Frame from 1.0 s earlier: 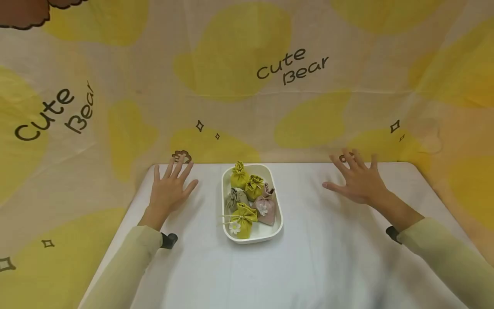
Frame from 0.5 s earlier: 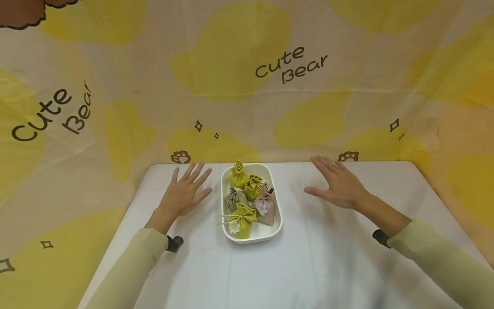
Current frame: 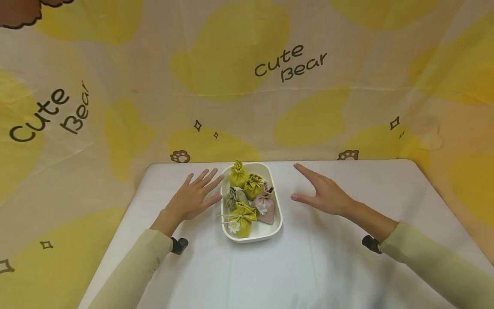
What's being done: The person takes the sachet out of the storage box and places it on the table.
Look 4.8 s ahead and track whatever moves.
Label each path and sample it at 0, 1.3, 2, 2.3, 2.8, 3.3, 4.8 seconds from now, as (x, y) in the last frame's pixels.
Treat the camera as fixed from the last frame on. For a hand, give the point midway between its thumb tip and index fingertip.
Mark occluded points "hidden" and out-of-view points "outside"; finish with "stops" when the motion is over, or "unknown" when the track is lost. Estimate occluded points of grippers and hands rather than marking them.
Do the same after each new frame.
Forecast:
pink sachet with white flower: (266, 208) (266, 208) (266, 208) (264, 209) (264, 210) (264, 211) (289, 186)
left hand: (218, 187) (225, 195) (225, 195) unknown
right hand: (290, 181) (266, 189) (259, 193) (258, 197) (258, 197) (257, 196) (289, 169)

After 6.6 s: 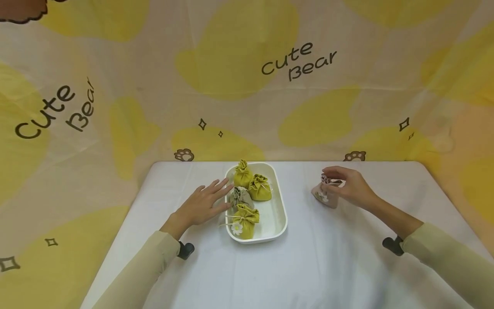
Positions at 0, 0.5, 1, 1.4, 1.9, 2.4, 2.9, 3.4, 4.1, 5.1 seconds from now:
pink sachet with white flower: (326, 193) (332, 182) stops
yellow sachet with white flower: (245, 222) (245, 222) (245, 222) (245, 222) (245, 222) (245, 222) (250, 221) (257, 211) (277, 180) (304, 171)
right hand: (321, 180) (288, 188) (265, 199) (252, 211) (244, 216) (243, 214) (245, 208) (254, 197) (277, 169) (304, 159)

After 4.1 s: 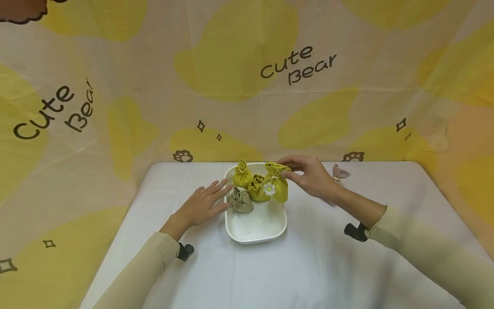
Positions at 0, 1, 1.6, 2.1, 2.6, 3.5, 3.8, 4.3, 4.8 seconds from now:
yellow sachet with white flower: (276, 183) (302, 173) (303, 177) (305, 180) (302, 177) stops
right hand: (275, 171) (303, 162) (306, 167) (303, 167) (281, 169) (252, 184) (251, 187) (252, 189) (256, 185)

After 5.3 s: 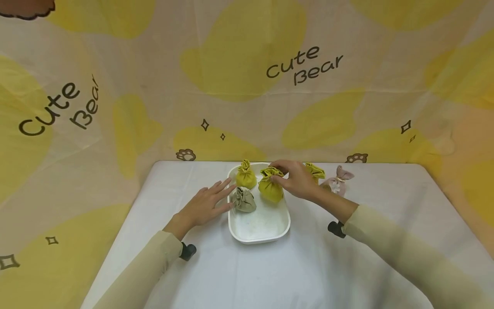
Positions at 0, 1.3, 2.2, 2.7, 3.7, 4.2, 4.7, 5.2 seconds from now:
yellow drawstring sachet: (271, 186) (297, 179) (293, 187) stops
right hand: (266, 174) (294, 167) (289, 176) (279, 175) (240, 194) (234, 199) (231, 201) (235, 199)

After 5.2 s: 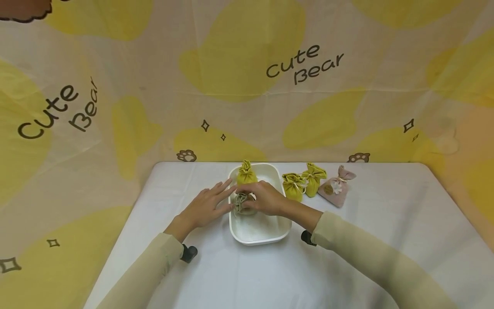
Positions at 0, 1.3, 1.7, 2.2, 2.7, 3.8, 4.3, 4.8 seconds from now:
grey-green drawstring sachet: (245, 204) (270, 196) (292, 197) (314, 201) (325, 205) stops
right hand: (236, 200) (262, 184) (284, 184) (307, 185) (320, 192) (288, 177) (265, 174) (249, 169)

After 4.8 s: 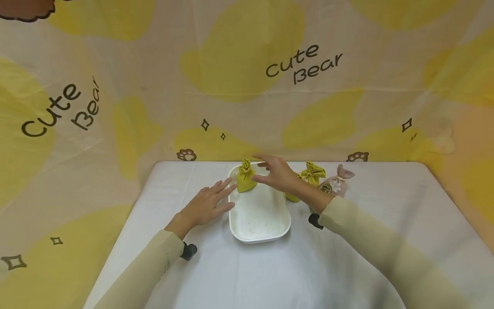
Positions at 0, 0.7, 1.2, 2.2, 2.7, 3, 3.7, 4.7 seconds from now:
yellow drawstring sachet: (245, 179) (244, 179) (244, 179) (252, 177) (263, 173) (272, 176) (295, 195) (305, 207)
right hand: (249, 168) (236, 170) (236, 170) (247, 166) (260, 160) (273, 162) (294, 179) (304, 192)

